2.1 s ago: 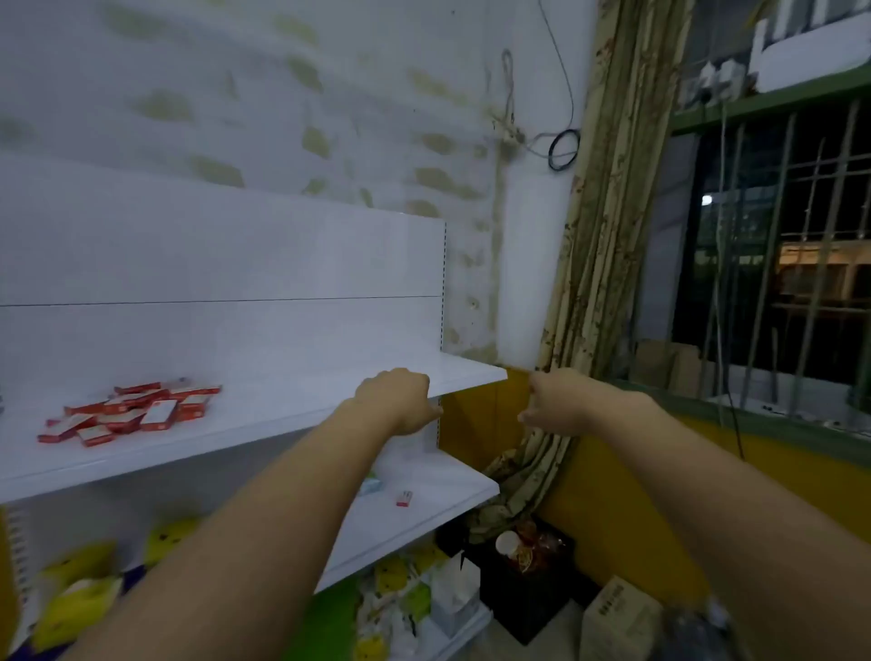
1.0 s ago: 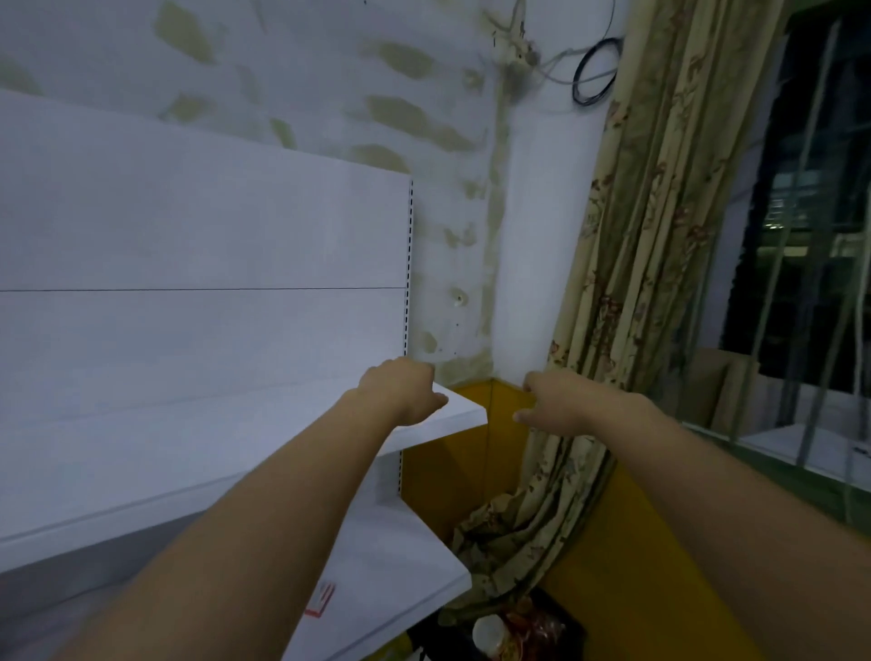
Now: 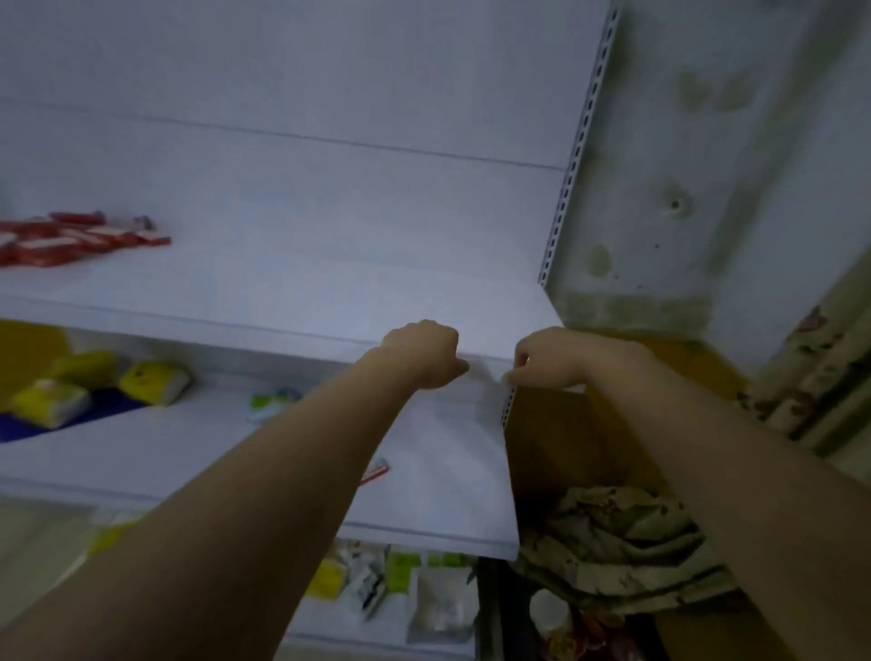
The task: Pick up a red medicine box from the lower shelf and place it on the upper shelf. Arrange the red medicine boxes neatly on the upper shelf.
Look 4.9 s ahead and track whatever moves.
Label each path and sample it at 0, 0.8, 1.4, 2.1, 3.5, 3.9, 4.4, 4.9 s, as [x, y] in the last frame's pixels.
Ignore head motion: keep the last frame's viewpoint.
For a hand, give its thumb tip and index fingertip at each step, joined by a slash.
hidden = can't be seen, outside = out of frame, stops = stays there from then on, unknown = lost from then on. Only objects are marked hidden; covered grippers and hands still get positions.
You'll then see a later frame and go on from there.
small red and white medicine box: [374, 472] [374, 472] [364, 478] [331, 458] [172, 189] [193, 171] [228, 189] [224, 193]
left hand: [467, 360]/[443, 350] [343, 467]/[328, 459] [326, 487]/[315, 480] [271, 458]/[256, 444] [71, 210]/[64, 190] [119, 189]/[107, 179] [173, 194]/[170, 184] [193, 200]/[199, 172]
right hand: [499, 372]/[521, 371] [394, 464]/[388, 451] [374, 476]/[367, 463] [335, 465]/[334, 445] [177, 194]/[184, 180] [196, 175]/[203, 162] [222, 190]/[234, 180] [211, 196]/[220, 176]

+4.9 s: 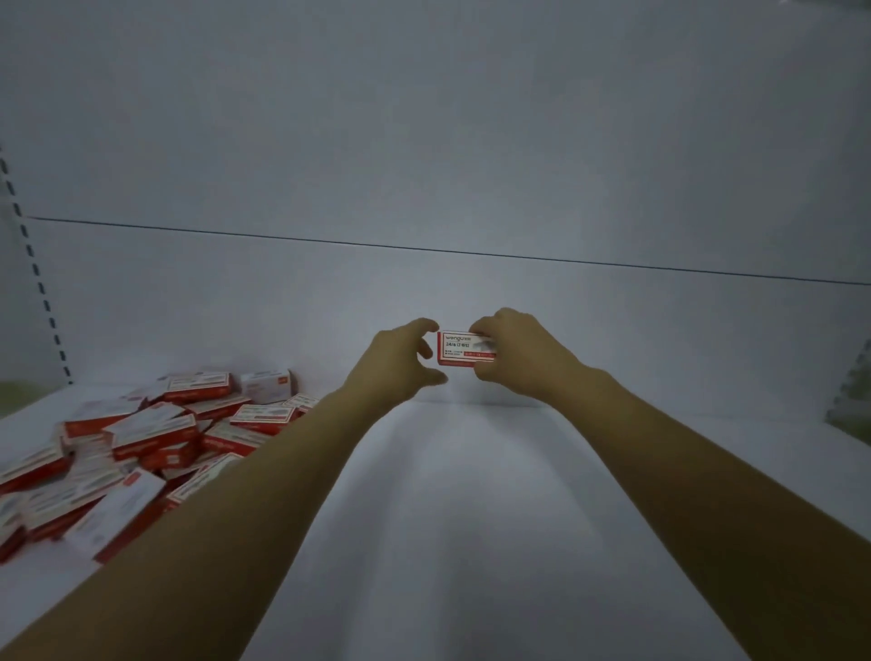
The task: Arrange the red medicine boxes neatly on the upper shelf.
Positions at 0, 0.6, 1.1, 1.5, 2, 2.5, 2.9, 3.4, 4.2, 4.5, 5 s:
small red and white medicine box: [467, 349] [445, 330] [441, 359] [442, 372] [427, 371] [434, 377] [438, 357] [441, 378] [436, 385] [424, 413] [421, 402]
small red and white medicine box: [305, 402] [305, 402] [305, 402] [305, 402] [305, 402] [305, 402] [305, 402] [305, 402] [305, 402] [305, 402] [343, 396]
left hand: [447, 373]/[439, 324] [422, 345]/[420, 308] [421, 346]/[422, 378] [422, 373]/[426, 389] [421, 410]/[425, 382] [422, 400]/[414, 366] [418, 367]/[407, 342] [450, 394]/[441, 353] [418, 400]/[415, 367] [391, 413]/[388, 384] [329, 403]/[316, 395]
right hand: [470, 362]/[467, 326] [471, 347]/[464, 307] [462, 343]/[453, 361] [464, 360]/[455, 368] [428, 382]/[426, 339] [454, 393]/[452, 359] [461, 365]/[463, 340] [449, 400]/[439, 371] [449, 400]/[448, 361] [437, 423]/[437, 405] [435, 410]/[434, 395]

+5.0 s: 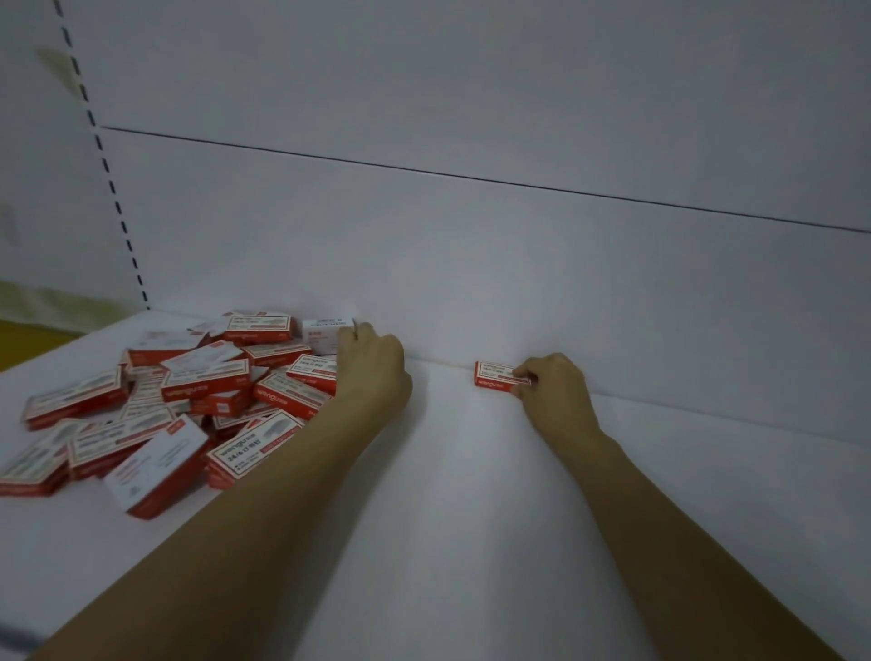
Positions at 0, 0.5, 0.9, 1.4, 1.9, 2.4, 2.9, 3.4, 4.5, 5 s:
small red and white medicine box: [501, 377] [507, 379] [514, 382] [523, 386] [523, 386] [523, 386] [523, 386] hidden hidden [507, 378]
small red and white medicine box: [423, 364] [466, 362] [501, 360] [538, 365] [534, 361] [534, 365] [516, 363] [537, 368] [535, 372] [562, 394]
left hand: [395, 364]/[381, 352] [411, 372]/[390, 355] [521, 360]/[479, 322] [504, 369]/[504, 324] [510, 352]/[499, 358] [515, 373]/[509, 377] [512, 395]/[516, 361] [523, 388]/[507, 341] [513, 378]/[510, 343] [477, 385]/[472, 373]
right hand: [515, 388]/[515, 370] [517, 380]/[520, 358] [494, 387]/[504, 343] [546, 383]/[552, 350] [556, 364]/[542, 351] [555, 353]/[550, 339] [503, 386]/[510, 328] [541, 402]/[548, 360] [545, 401]/[545, 357] [577, 402]/[576, 382]

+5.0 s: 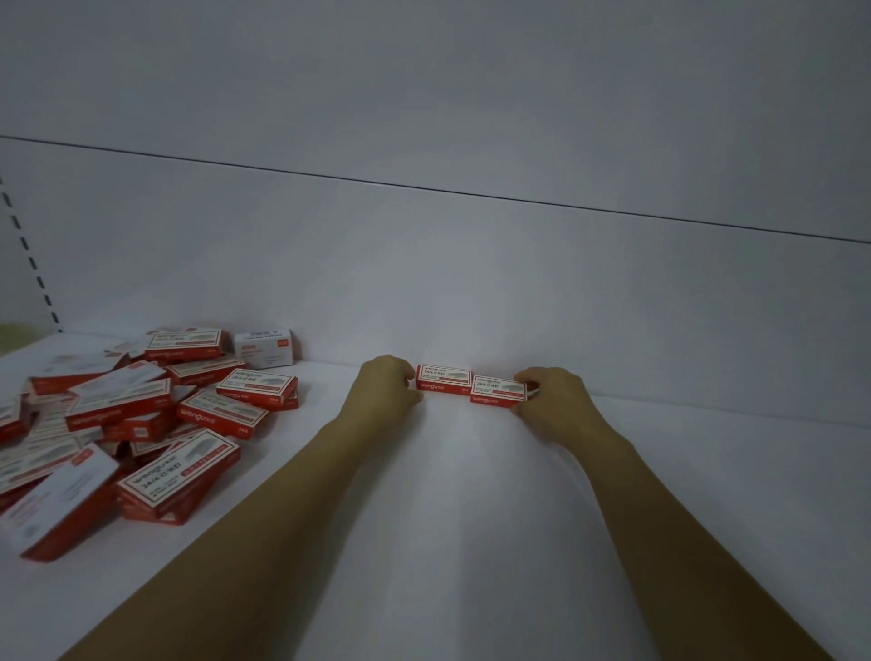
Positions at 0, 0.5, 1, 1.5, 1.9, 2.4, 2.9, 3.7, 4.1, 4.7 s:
small red and white medicine box: [257, 386] [257, 386] [257, 386] [245, 386] [381, 373] [503, 390] [502, 367] [508, 363] [509, 358] [517, 361]
left hand: [417, 388]/[413, 376] [415, 376]/[413, 375] [218, 361]/[220, 348] [26, 409]/[37, 393] [270, 365]/[274, 346] [482, 405]/[478, 380] [489, 366]/[483, 353] [494, 399]/[494, 361] [487, 387]/[480, 338] [492, 370]/[491, 328]
right hand: [514, 397]/[513, 378] [506, 394]/[514, 374] [357, 376]/[361, 351] [260, 393]/[266, 371] [392, 382]/[396, 347] [513, 408]/[507, 374] [533, 369]/[523, 361] [492, 384]/[499, 339] [520, 382]/[525, 339] [528, 376]/[536, 344]

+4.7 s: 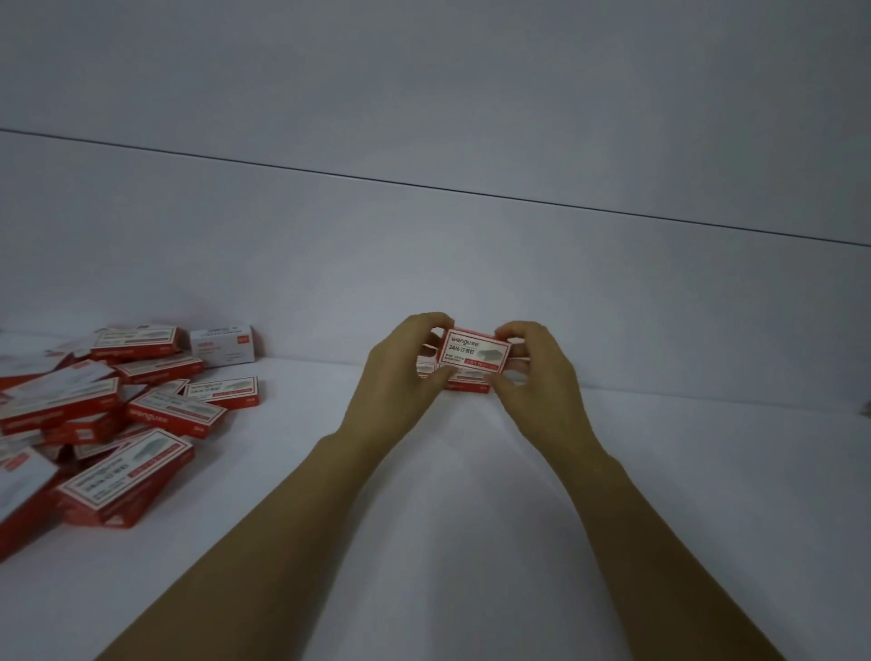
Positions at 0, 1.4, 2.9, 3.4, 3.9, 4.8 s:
small red and white medicine box: [474, 352] [416, 417] hidden [416, 397] stops
small red and white medicine box: [125, 470] [125, 470] [125, 470] [119, 474] [291, 402] [456, 368]
left hand: [453, 362]/[451, 320] [402, 428]/[394, 402] [291, 380]/[294, 355] [56, 395]/[46, 375] [205, 408]/[233, 364] [430, 391]/[434, 350]
right hand: [489, 367]/[496, 335] [436, 421]/[435, 400] [364, 391]/[359, 363] [122, 481]/[66, 453] [294, 421]/[293, 376] [476, 387]/[478, 344]

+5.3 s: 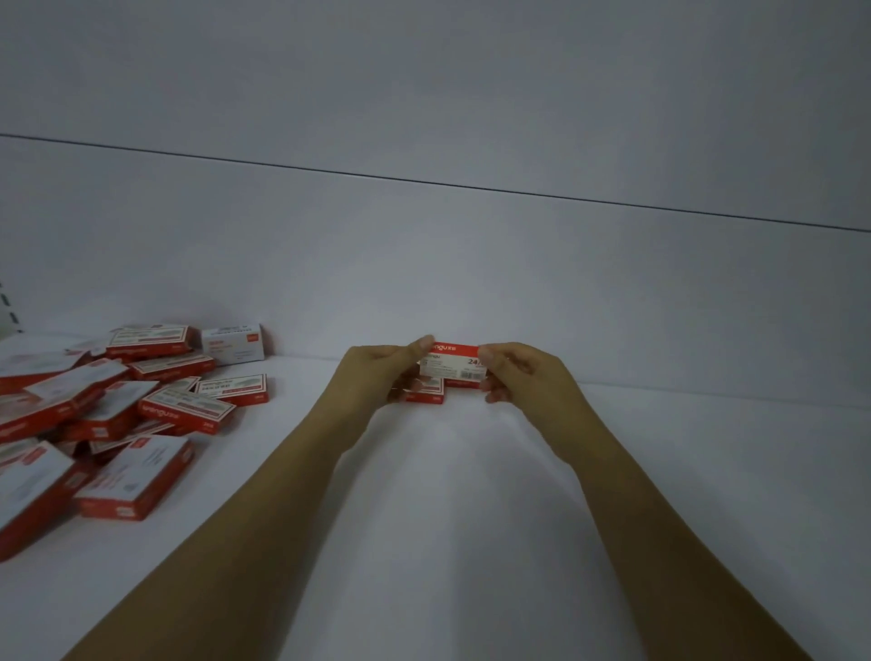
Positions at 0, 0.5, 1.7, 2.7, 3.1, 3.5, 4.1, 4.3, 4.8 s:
small red and white medicine box: [453, 363] [463, 364] [455, 374] [457, 351] [458, 362] [456, 367] [452, 364] [458, 372] [481, 394]
left hand: [431, 338]/[435, 358] [447, 380]/[453, 368] [460, 397]/[457, 344] [433, 373]/[430, 331] [430, 343]/[430, 359] [434, 371]/[428, 352] [429, 387]/[426, 346] [437, 398]/[433, 355] [390, 389]/[392, 370]
right hand: [481, 348]/[474, 353] [483, 340]/[480, 330] [459, 414]/[461, 378] [479, 371]/[483, 323] [483, 353]/[469, 361] [481, 368]/[477, 349] [469, 394]/[472, 347] [467, 393]/[472, 357] [492, 403]/[492, 376]

